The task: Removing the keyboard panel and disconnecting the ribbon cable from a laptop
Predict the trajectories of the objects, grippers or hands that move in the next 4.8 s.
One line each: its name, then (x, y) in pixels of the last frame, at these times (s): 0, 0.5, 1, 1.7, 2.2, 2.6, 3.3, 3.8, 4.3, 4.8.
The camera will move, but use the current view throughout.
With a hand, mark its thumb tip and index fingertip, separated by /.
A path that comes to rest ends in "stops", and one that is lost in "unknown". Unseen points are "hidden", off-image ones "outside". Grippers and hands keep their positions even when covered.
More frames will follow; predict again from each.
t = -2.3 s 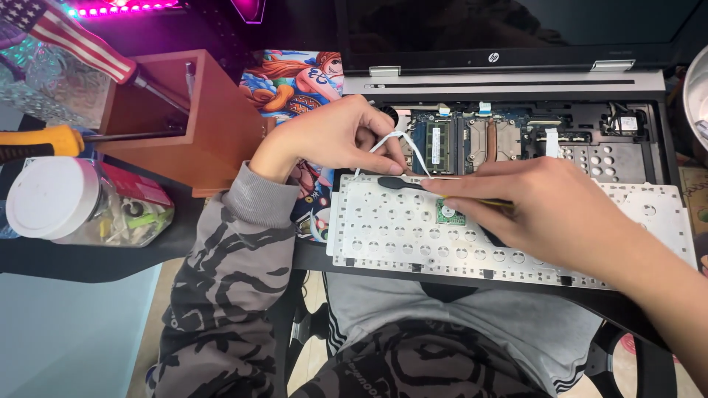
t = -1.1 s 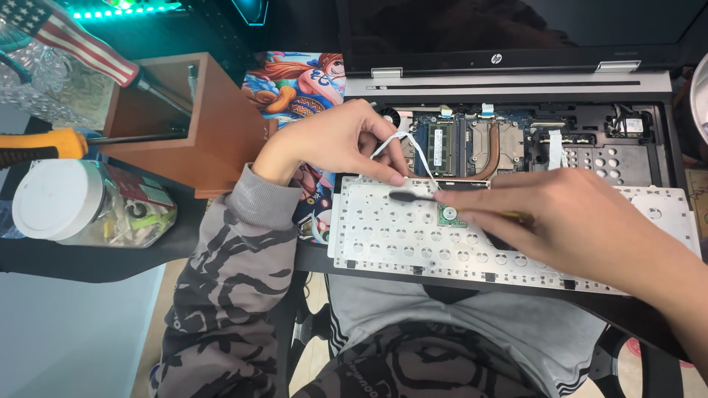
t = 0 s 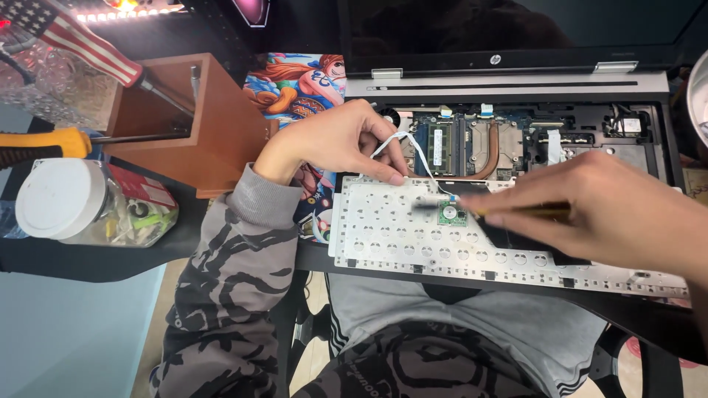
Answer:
black and yellow toothbrush: (492, 209) (494, 225) (483, 209) (446, 215) (447, 205) (439, 203) (423, 227) (436, 238) (444, 229) (455, 240)
right hand: (498, 242)/(462, 216) (503, 243)/(464, 223) (482, 225)/(451, 200) (439, 232)/(412, 209) (436, 226)/(411, 203) (426, 224)/(403, 201) (418, 247)/(387, 227) (431, 255)/(396, 233) (439, 254)/(403, 233) (460, 257)/(418, 240)

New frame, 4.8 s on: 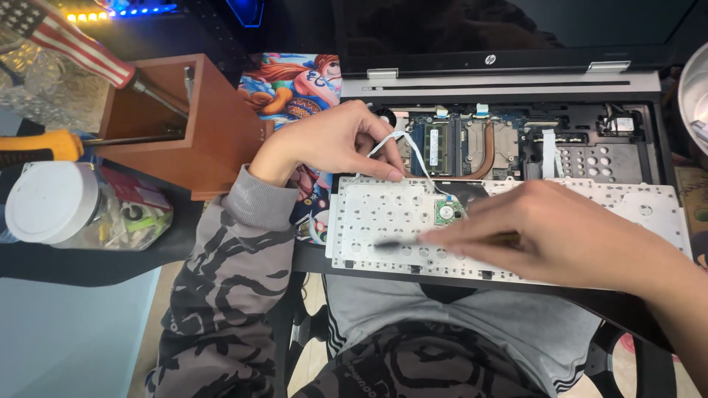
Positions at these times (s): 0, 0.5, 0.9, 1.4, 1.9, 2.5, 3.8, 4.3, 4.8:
black and yellow toothbrush: (454, 240) (466, 238) (473, 226) (475, 231) (479, 234) (474, 203) (491, 215) (506, 225) (528, 227)
right hand: (458, 257)/(416, 240) (471, 260)/(433, 240) (480, 255)/(441, 233) (484, 257)/(441, 238) (487, 250)/(444, 231) (474, 224)/(441, 204) (502, 240)/(459, 219) (521, 239)/(471, 223) (545, 246)/(492, 231)

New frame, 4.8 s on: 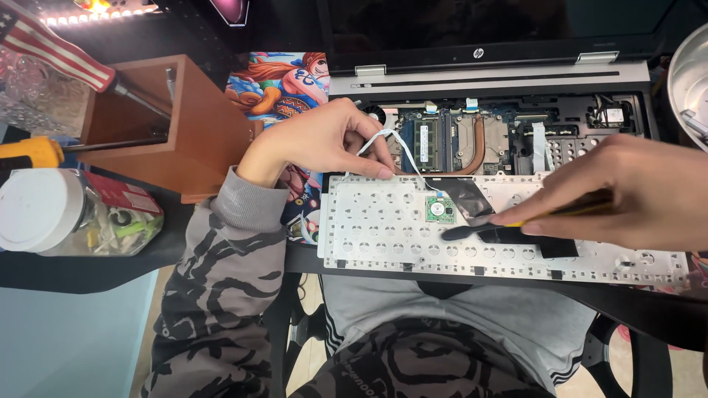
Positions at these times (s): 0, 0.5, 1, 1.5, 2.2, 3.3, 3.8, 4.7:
black and yellow toothbrush: (520, 220) (514, 232) (492, 223) (482, 219) (471, 196) (468, 202) (450, 199) (412, 213)
right hand: (538, 239)/(485, 225) (531, 249)/(479, 240) (507, 246)/(459, 231) (490, 234)/(450, 217) (476, 216)/(440, 196) (473, 224)/(438, 201) (449, 228)/(419, 209) (405, 241)/(376, 222)

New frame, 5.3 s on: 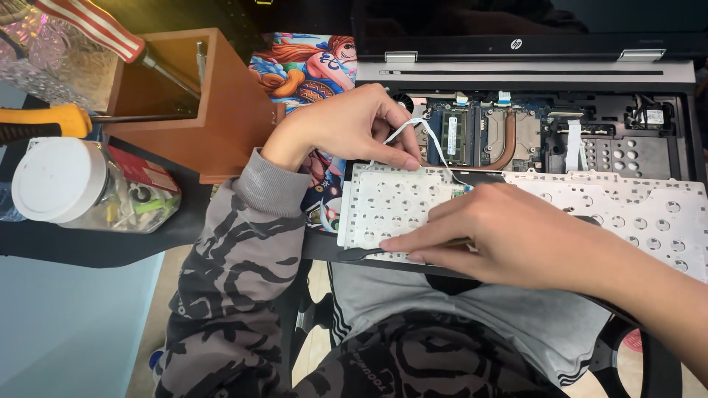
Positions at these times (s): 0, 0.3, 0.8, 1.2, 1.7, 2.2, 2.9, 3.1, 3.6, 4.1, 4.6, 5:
black and yellow toothbrush: (414, 248) (443, 205) (487, 195) (505, 204) (547, 248) (580, 279) (678, 292) (662, 274) (590, 195) (574, 188) (599, 184) (605, 184)
wide black ribbon cable: (540, 227) (540, 227) (540, 227) (540, 227) (540, 227) (540, 227) (565, 215) (576, 201) (553, 126) (529, 119) stops
thin white ribbon cable: (421, 122) (421, 121) (422, 120) (421, 121) (422, 121) (426, 120) (406, 161) (402, 171) (388, 200) stops
left hand: (417, 168)/(416, 165) (416, 166)/(416, 164) (417, 165)/(415, 165) (416, 166)/(414, 165) (415, 173)/(416, 167) (418, 173)/(419, 166) (514, 214)/(502, 192) (514, 196)/(512, 193) (493, 176)/(482, 175) (483, 162)/(457, 158) (480, 163)/(454, 160) (480, 167)/(453, 160)
right hand: (413, 260)/(381, 242) (436, 220)/(411, 199) (489, 216)/(458, 193) (512, 225)/(474, 197) (552, 269)/(513, 226) (589, 295)/(554, 243) (666, 267)/(649, 287) unknown

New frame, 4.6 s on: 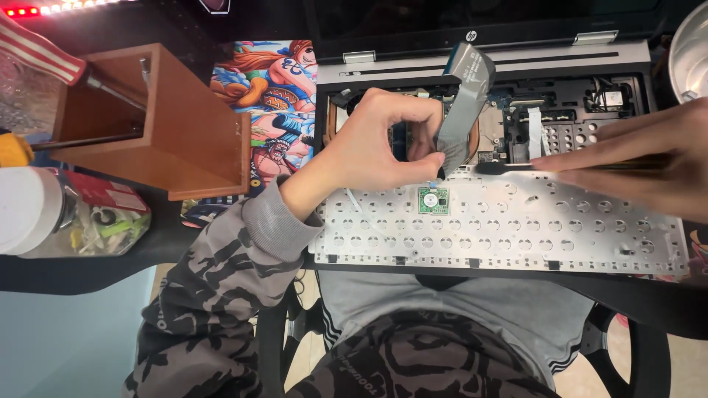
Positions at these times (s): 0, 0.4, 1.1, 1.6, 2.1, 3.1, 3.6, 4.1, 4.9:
black and yellow toothbrush: (564, 168) (571, 167) (559, 179) (566, 177) (583, 174) (540, 199) (545, 194) (553, 195) (556, 177)
right hand: (565, 177)/(530, 155) (576, 173)/(539, 151) (569, 202)/(536, 176) (576, 193)/(539, 174) (593, 177)/(552, 162) (563, 219)/(519, 200) (558, 218)/(514, 200) (559, 213)/(518, 197) (563, 200)/(523, 178)

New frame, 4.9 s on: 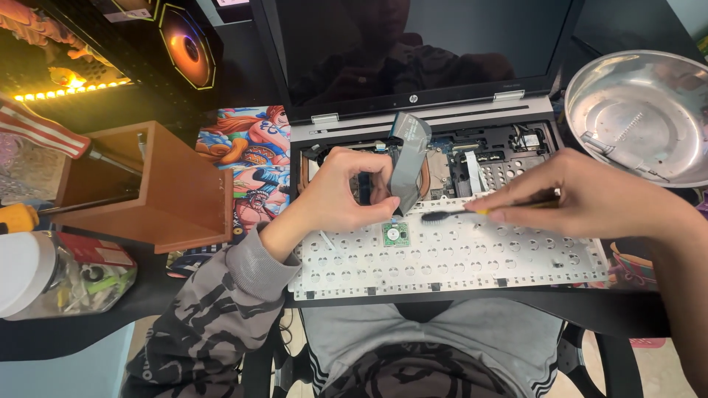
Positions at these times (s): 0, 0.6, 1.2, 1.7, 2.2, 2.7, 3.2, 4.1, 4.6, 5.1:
black and yellow toothbrush: (489, 209) (498, 209) (506, 207) (519, 204) (524, 196) (536, 190) (549, 205) (582, 214) (597, 211) (621, 208)
right hand: (497, 227)/(465, 211) (511, 225)/(476, 215) (518, 223)/(484, 210) (537, 216)/(499, 210) (539, 206)/(504, 198) (554, 203)/(514, 190) (566, 215)/(526, 205) (594, 224)/(553, 208) (601, 220)/(574, 201) (621, 221)/(600, 198)

